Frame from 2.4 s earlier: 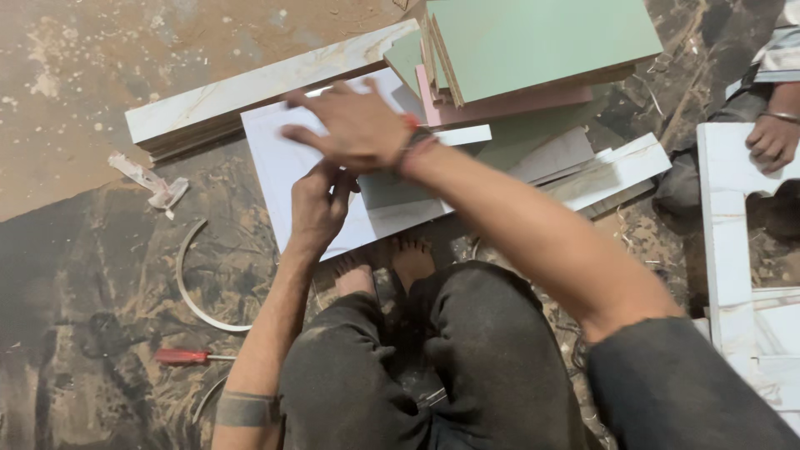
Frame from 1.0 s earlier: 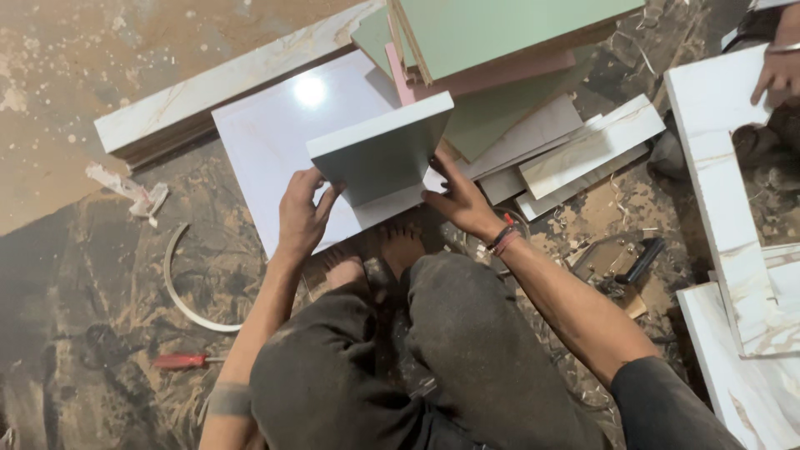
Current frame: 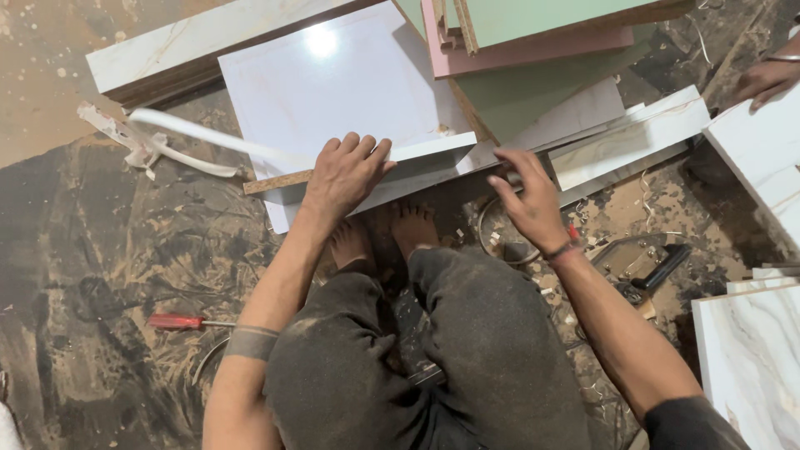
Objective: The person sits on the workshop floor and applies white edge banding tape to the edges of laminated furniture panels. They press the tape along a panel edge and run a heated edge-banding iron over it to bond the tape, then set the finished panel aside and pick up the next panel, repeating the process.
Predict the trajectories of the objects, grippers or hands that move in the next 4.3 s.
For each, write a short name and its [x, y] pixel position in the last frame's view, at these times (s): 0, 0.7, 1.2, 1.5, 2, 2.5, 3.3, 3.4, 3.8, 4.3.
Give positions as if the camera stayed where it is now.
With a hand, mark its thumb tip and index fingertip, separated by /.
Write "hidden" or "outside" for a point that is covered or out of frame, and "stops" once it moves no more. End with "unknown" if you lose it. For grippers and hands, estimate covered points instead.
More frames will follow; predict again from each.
green laminated panel: [381, 172] [354, 183] [374, 174] [381, 168] [379, 167] [375, 170] [362, 176] [356, 180] [324, 198] [344, 187]
electric iron with black handle: [640, 269] [640, 269] [640, 269] [640, 269] [625, 273] [581, 266] [422, 145] [399, 154] [345, 173] [440, 143]
short white edge banding strip: [231, 141] [162, 204] [171, 270] [192, 260] [171, 263] [166, 267] [160, 267] [160, 269] stops
left hand: [391, 165]/[383, 145] [271, 194]/[258, 184] [346, 192]/[336, 156] [381, 165]/[382, 157] [383, 163]/[381, 150] [378, 169]/[375, 156] [373, 164]/[368, 151] [370, 167]/[365, 152] [296, 200]/[292, 193] [293, 199]/[289, 189]
right hand: [491, 179]/[495, 153] [441, 153]/[435, 136] [438, 149]/[435, 132] [448, 149]/[447, 119] [665, 225]/[684, 238] [582, 218]/[578, 217] [427, 91]/[443, 88] [404, 100]/[421, 96] [335, 126]/[360, 118] [454, 86]/[467, 79]

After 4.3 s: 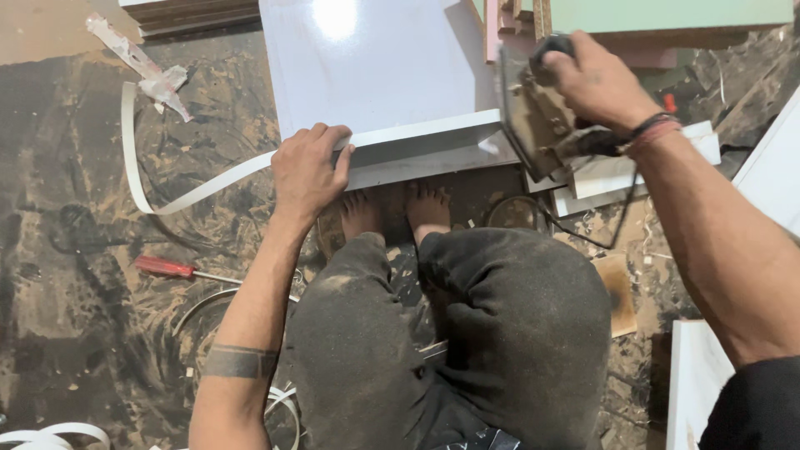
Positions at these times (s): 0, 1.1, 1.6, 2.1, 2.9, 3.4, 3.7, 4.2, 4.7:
green laminated panel: [406, 144] [353, 149] [406, 142] [370, 158] [386, 155] [385, 159] [383, 158] [394, 156] [397, 151]
electric iron with black handle: [540, 110] [361, 125] [543, 100] [385, 143] [306, 160] [304, 172] stops
short white edge banding strip: [169, 209] [156, 209] [182, 205] [190, 212] stops
left hand: [349, 147]/[346, 135] [291, 157]/[284, 147] [330, 157]/[323, 145] [331, 160]/[326, 149] [303, 157]/[296, 158] [296, 161]/[290, 162] [293, 160]/[288, 159] [296, 206]/[284, 179] [312, 167]/[307, 146]
right hand: [547, 56]/[557, 53] [356, 80]/[380, 77] [553, 55]/[564, 55] [381, 95]/[397, 95] [308, 111]/[331, 105] [307, 116]/[331, 111] [308, 115]/[332, 110] [307, 118]/[329, 116] [304, 118]/[325, 118]

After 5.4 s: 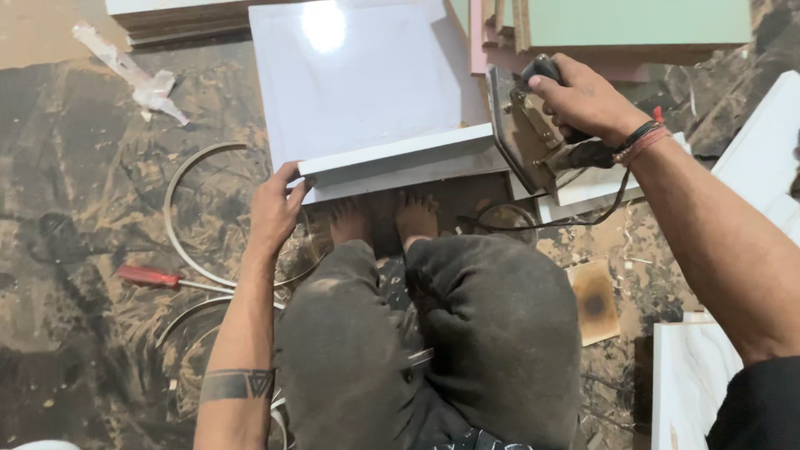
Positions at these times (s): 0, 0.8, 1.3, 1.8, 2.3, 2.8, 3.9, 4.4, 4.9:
green laminated panel: [398, 157] [417, 148] [410, 160] [412, 158] [435, 146] [431, 129] [439, 137] [441, 142] [424, 203]
electric iron with black handle: [530, 127] [348, 154] [559, 154] [609, 302] [610, 269] stops
left hand: [313, 173]/[309, 153] [315, 170]/[314, 152] [315, 177]/[312, 161] [329, 176]/[327, 161] [340, 153]/[344, 148] [333, 129]/[345, 129] [366, 160]/[351, 134] [372, 162]/[359, 136] [369, 201]/[361, 195]
right hand: [531, 80]/[536, 84] [325, 124]/[344, 114] [577, 126]/[576, 131] [633, 273]/[634, 283] [602, 156]/[606, 149] [375, 100]/[388, 79] [371, 105]/[401, 123] [490, 68]/[487, 87] [512, 168]/[509, 173]

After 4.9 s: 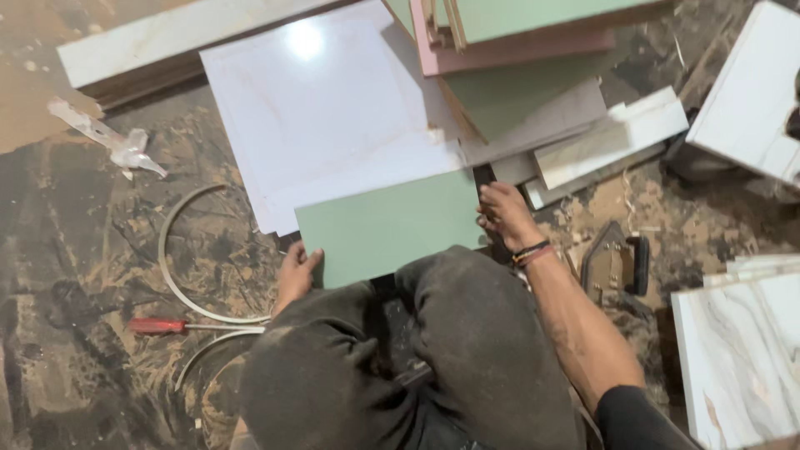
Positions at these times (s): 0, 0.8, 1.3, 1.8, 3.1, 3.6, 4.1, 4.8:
green laminated panel: [391, 228] [456, 218] [678, 252] [688, 234] [694, 199] [694, 199] [694, 199] hidden
green laminated panel: [550, 15] [550, 15] [550, 15] [550, 15] [550, 15] [550, 15] [550, 15] [404, 35]
left hand: [324, 240]/[318, 233] [335, 234]/[334, 206] [356, 229]/[361, 211] [362, 237]/[367, 225] [369, 217]/[374, 208] [368, 217]/[370, 208] [345, 229]/[343, 219] [249, 195]/[248, 191]
right hand: [474, 177]/[474, 181] [598, 262]/[607, 241] [691, 299]/[691, 295] [727, 252]/[716, 245] [688, 205]/[692, 212] [707, 299]/[698, 309] [589, 143]/[603, 121] [450, 76]/[435, 53]

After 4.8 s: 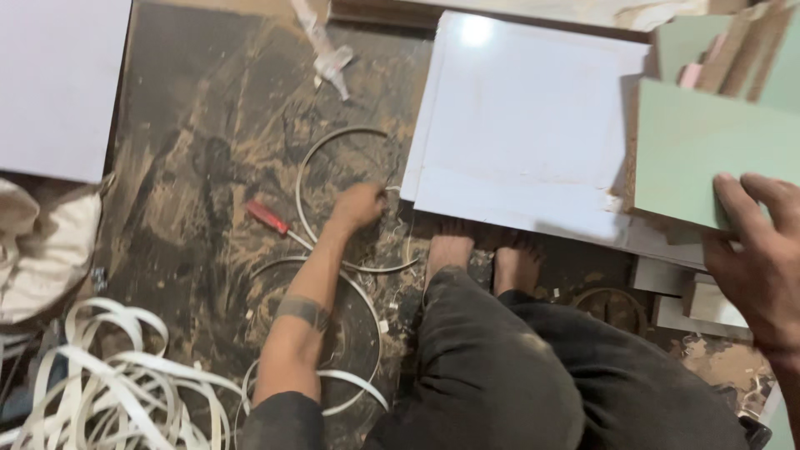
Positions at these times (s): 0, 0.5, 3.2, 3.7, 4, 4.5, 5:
green laminated panel: [712, 156] [547, 237] hidden hidden hidden [545, 221] [550, 203]
long white edge banding strip: hidden hidden [315, 421] [276, 353] [253, 311] [212, 239] [220, 232]
left hand: [391, 196]/[391, 189] [383, 289]/[383, 264] [338, 424]/[353, 400] unknown
right hand: [721, 222]/[729, 191] [511, 204]/[513, 197] unknown

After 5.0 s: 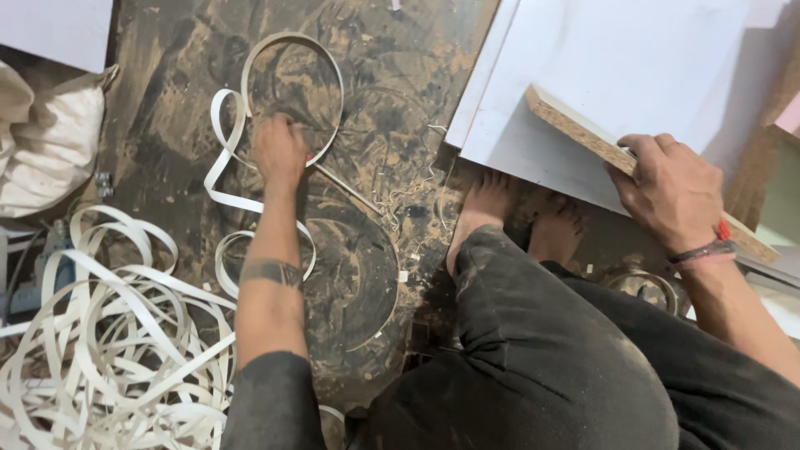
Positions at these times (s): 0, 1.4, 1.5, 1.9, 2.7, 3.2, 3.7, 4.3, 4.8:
green laminated panel: [638, 169] outside [785, 212] outside [756, 184] [778, 193] [796, 203] outside [793, 196]
long white edge banding strip: [228, 144] outside outside outside [790, 136] [687, 90] outside outside outside
left hand: [309, 111]/[296, 101] outside outside [720, 168]/[732, 130] [685, 131]/[688, 88] [495, 73]/[494, 40] [789, 166]/outside outside [792, 148]/outside
right hand: [608, 163]/[626, 149] outside outside outside outside outside outside outside outside

